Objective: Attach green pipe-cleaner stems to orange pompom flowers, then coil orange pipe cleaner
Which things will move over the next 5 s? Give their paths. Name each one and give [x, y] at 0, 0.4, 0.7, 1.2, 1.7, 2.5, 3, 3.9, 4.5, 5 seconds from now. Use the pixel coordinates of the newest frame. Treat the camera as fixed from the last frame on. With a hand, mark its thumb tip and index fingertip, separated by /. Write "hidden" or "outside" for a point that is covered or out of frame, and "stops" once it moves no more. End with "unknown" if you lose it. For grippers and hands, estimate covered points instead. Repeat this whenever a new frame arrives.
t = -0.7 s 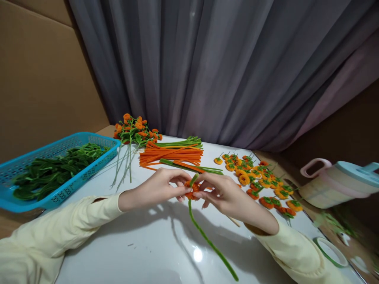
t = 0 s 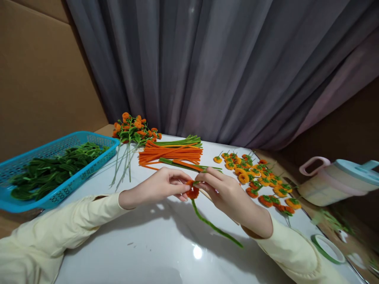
orange pompom flower with green pipe-cleaner stem: [192, 192] [190, 195] [194, 196] [197, 215] [202, 205] [202, 206] [205, 205] [196, 190] [197, 202] [201, 212]
left hand: [193, 187]/[197, 186] [196, 186]/[199, 194] [198, 194]/[196, 197] [206, 209]/[206, 209] [204, 206]/[207, 203] [197, 212]/[207, 200] [201, 211]/[210, 200] [195, 185]/[199, 192] [200, 196]/[203, 202] [205, 213]/[212, 216]
right hand: [201, 183]/[195, 184] [202, 189]/[194, 197] [202, 201]/[197, 204] [208, 223]/[202, 224] [206, 213]/[203, 222] [202, 210]/[198, 227] [203, 205]/[200, 218] [208, 207]/[216, 225] [205, 207]/[199, 210] [203, 207]/[207, 207]

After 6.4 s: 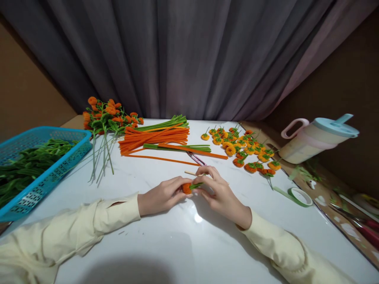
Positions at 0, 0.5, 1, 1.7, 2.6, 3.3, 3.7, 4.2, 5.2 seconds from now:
orange pompom flower with green pipe-cleaner stem: [187, 188] [187, 186] [189, 187] [192, 183] [192, 179] [191, 181] [189, 180] [188, 194] [187, 189]
left hand: [188, 195]/[195, 184] [184, 193]/[195, 184] [185, 199]/[194, 196] [190, 190]/[199, 179] [183, 191]/[201, 178] [192, 189]/[195, 170] [191, 185]/[195, 175] [193, 181]/[190, 189] [189, 179]/[189, 186]
right hand: [196, 186]/[193, 187] [194, 184]/[192, 190] [192, 192]/[196, 205] [192, 184]/[195, 194] [198, 188]/[191, 188] [195, 181]/[195, 187] [193, 183]/[197, 191] [199, 200]/[191, 201] [190, 196]/[186, 182]

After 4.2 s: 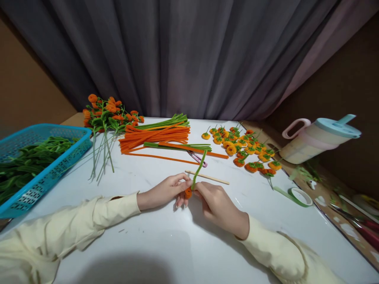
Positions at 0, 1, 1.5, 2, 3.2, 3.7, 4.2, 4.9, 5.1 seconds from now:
orange pompom flower with green pipe-cleaner stem: [188, 192] [188, 188] [191, 184] [192, 182] [192, 181] [192, 184] [194, 184] [192, 195] [193, 192]
left hand: [194, 180]/[191, 187] [190, 178]/[189, 185] [190, 182]/[192, 184] [189, 179]/[190, 182] [187, 174]/[190, 173] [187, 186]/[195, 181] [189, 187]/[193, 188] [193, 197]/[191, 192] [194, 194]/[192, 192]
right hand: [199, 199]/[192, 200] [191, 195]/[187, 181] [194, 189]/[193, 173] [197, 187]/[193, 174] [200, 183]/[199, 171] [200, 186]/[196, 174] [199, 184]/[196, 170] [201, 191]/[196, 174] [200, 188]/[198, 170]

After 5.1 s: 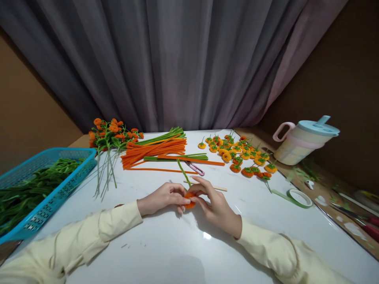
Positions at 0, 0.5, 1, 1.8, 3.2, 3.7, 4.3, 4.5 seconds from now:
orange pompom flower with green pipe-cleaner stem: [189, 200] [188, 193] [189, 196] [191, 190] [187, 193] [184, 191] [184, 191] [186, 195]
left hand: [191, 202]/[189, 201] [186, 193]/[187, 192] [190, 196]/[188, 197] [188, 191]/[189, 189] [188, 195]/[189, 187] [188, 195]/[183, 190] [189, 198]/[188, 190] [186, 187]/[189, 191]
right hand: [196, 196]/[192, 178] [192, 193]/[191, 192] [190, 196]/[194, 197] [194, 191]/[190, 193] [192, 197]/[187, 190] [193, 193]/[190, 192] [193, 200]/[187, 196] [195, 197]/[189, 195]

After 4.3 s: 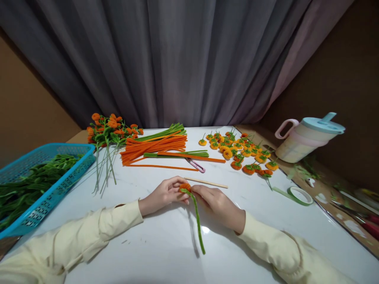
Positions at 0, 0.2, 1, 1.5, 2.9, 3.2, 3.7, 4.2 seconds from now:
left hand: [190, 195]/[189, 187] [187, 185]/[190, 188] [190, 190]/[188, 192] [186, 184]/[183, 184] [190, 186]/[188, 192] [188, 185]/[188, 191] [186, 180]/[185, 191] [184, 185]/[180, 195]
right hand: [195, 197]/[188, 194] [197, 195]/[191, 192] [195, 198]/[190, 199] [198, 183]/[195, 186] [196, 190]/[191, 192] [197, 189]/[192, 190] [195, 191]/[190, 189] [195, 195]/[191, 200]

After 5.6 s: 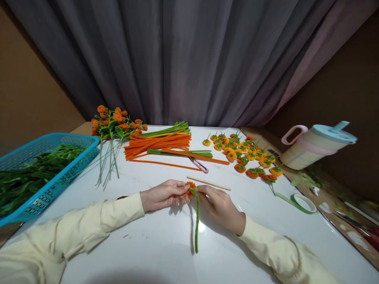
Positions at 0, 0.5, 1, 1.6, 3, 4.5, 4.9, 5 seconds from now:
orange pompom flower with green pipe-cleaner stem: [191, 189] [190, 188] [191, 187] [191, 187] [188, 183] [187, 181] [192, 178] [192, 177]
left hand: [191, 189]/[190, 193] [190, 188]/[188, 192] [188, 190]/[190, 193] [188, 191]/[190, 195] [184, 186]/[180, 186] [185, 169]/[171, 178] [198, 162]/[197, 170] [198, 164]/[198, 181]
right hand: [200, 194]/[195, 195] [198, 192]/[195, 193] [198, 193]/[194, 194] [198, 193]/[194, 195] [193, 182]/[196, 188] [195, 180]/[194, 185] [201, 181]/[199, 184] [204, 178]/[201, 184]

